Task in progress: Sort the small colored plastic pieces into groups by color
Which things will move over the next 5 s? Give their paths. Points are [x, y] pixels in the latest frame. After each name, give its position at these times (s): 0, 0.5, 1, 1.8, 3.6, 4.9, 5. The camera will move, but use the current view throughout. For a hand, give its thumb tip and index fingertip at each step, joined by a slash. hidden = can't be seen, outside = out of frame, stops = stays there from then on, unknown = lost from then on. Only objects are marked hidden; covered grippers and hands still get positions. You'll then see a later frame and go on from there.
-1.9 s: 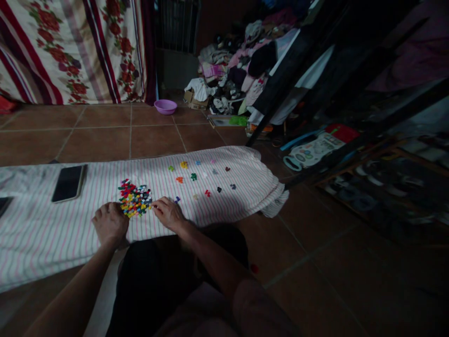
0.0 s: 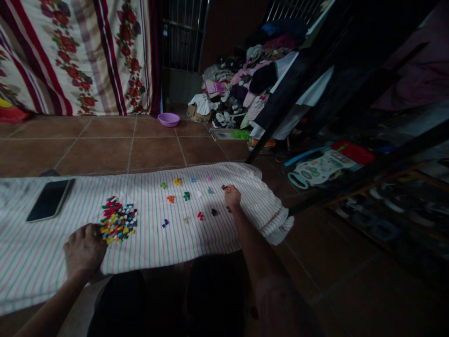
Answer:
small dark gray plastic piece: hidden hidden hidden [125, 230] [167, 215] [230, 210] [233, 210]
right hand: [228, 191]/[225, 188] [226, 192]/[223, 187] [189, 204]/[184, 201] [126, 237]/[122, 235] [170, 219]/[168, 214] unknown

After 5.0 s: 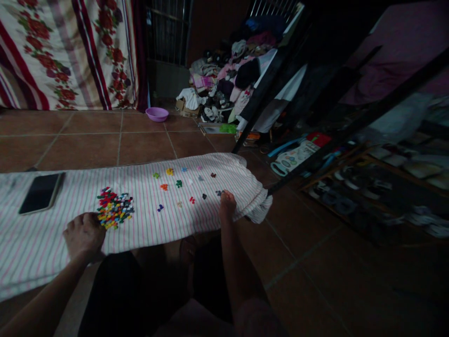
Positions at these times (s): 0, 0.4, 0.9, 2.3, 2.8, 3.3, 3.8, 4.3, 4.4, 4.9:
right hand: [224, 195]/[223, 191] [225, 197]/[222, 194] [223, 198]/[221, 195] [225, 197]/[222, 193] [220, 201]/[215, 195] [219, 201]/[214, 192] [225, 202]/[223, 195] [224, 201]/[220, 194] [221, 200]/[217, 193] [173, 206]/[167, 204]

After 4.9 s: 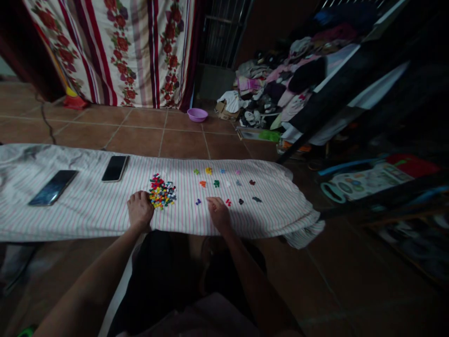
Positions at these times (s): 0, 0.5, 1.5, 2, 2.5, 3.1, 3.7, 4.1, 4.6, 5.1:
small yellow plastic piece: hidden [174, 204] [190, 186] [211, 172] stops
right hand: [211, 204]/[205, 201] [173, 204]/[171, 202] [190, 190]/[188, 187] [212, 175]/[210, 173] [213, 171]/[211, 169] [214, 171]/[209, 170] [182, 196]/[178, 193] [176, 202]/[174, 201] stops

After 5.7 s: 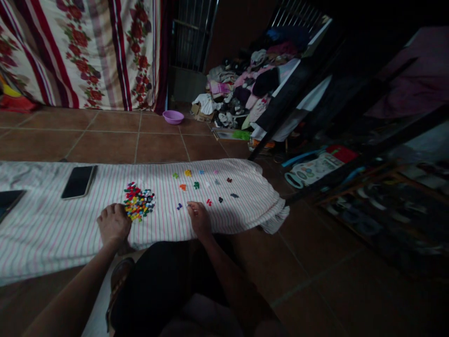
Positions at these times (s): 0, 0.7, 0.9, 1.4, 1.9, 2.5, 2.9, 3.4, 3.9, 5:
small dark gray plastic piece: [188, 205] [234, 198] stops
small dark gray plastic piece: hidden hidden hidden hidden hidden hidden [152, 201] [154, 206] [155, 206] [215, 201]
right hand: [190, 207]/[187, 205] [236, 202]/[234, 198] [239, 201]/[236, 197] [238, 203]/[234, 198] [235, 204]/[231, 199] [171, 210]/[164, 207] [157, 207]/[150, 203] [156, 209]/[154, 207] [156, 208]/[155, 209] [217, 202]/[214, 200]

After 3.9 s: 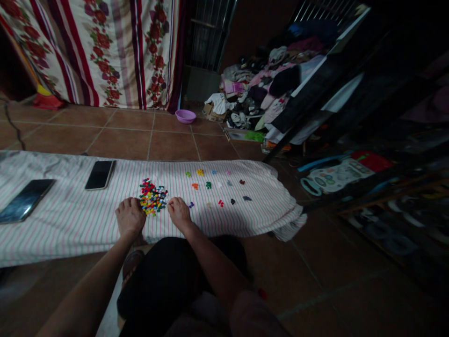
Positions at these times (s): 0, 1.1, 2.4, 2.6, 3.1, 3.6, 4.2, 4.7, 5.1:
small dark gray plastic piece: [168, 203] [228, 202] [246, 201] stops
small dark gray plastic piece: hidden hidden hidden hidden hidden [165, 203] [166, 204] [168, 208] [177, 213]
right hand: [169, 205]/[168, 205] [230, 204]/[226, 201] [248, 206]/[243, 204] [248, 207]/[243, 202] [227, 201]/[222, 198] [174, 210]/[166, 205] [168, 207]/[165, 206] [169, 211]/[167, 211] [180, 217]/[175, 214]

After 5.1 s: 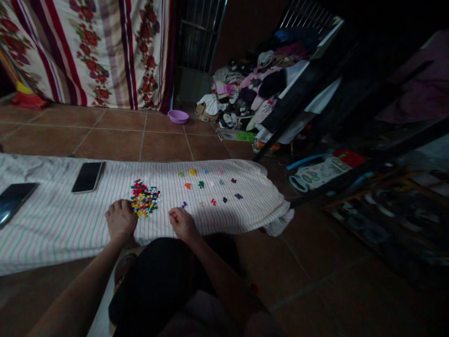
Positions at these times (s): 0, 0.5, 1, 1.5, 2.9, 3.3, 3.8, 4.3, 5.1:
small dark gray plastic piece: [170, 213] [219, 205] [240, 199] [239, 199] [240, 197] stops
right hand: [172, 217]/[168, 214] [220, 208]/[218, 206] [243, 202]/[240, 199] [242, 205]/[239, 202] [245, 207]/[240, 201] [243, 205]/[238, 200] [190, 213]/[183, 209] [160, 211]/[154, 206] [163, 215]/[159, 212]

